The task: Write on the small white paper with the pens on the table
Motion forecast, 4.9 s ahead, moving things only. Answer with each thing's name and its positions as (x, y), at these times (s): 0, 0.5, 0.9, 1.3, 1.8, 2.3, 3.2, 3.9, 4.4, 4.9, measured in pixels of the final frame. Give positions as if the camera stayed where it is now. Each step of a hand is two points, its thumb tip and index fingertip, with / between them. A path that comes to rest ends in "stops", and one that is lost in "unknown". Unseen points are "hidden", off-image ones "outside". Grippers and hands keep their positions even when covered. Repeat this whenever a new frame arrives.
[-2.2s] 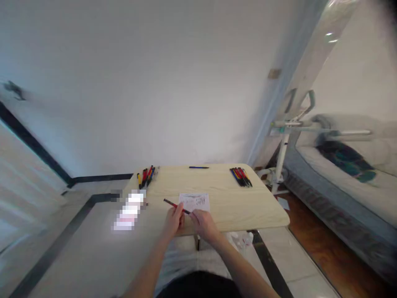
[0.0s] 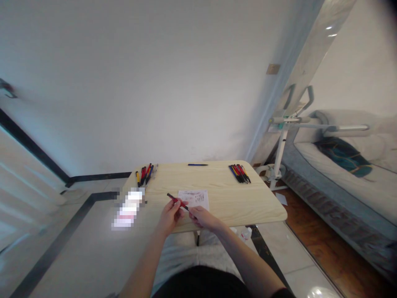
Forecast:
left hand: (181, 202)/(181, 203) (180, 203)/(181, 204) (181, 201)/(181, 202) (182, 200)/(184, 209) (183, 200)/(185, 213) (183, 201)/(185, 213) (182, 200)/(184, 213) (183, 201)/(185, 217) stops
right hand: (190, 209)/(193, 218) (190, 211)/(191, 222) (190, 210)/(190, 219) (191, 210)/(192, 220) (190, 213)/(192, 222) (191, 213)/(192, 220) (190, 216)/(191, 220) (190, 218)/(188, 220) (196, 209)/(194, 214) (197, 207)/(194, 214)

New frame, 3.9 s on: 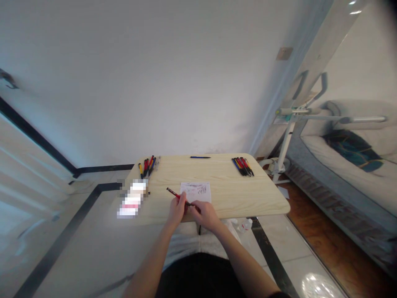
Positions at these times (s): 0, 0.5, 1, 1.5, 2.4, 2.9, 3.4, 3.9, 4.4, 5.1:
right hand: (192, 208)/(190, 211) (198, 200)/(196, 206) (199, 198)/(196, 205) (198, 200)/(195, 204) (198, 201)/(196, 207) (197, 202)/(196, 210) (197, 203)/(195, 210) (196, 204)/(194, 204) (199, 199)/(197, 209) (198, 200)/(196, 207)

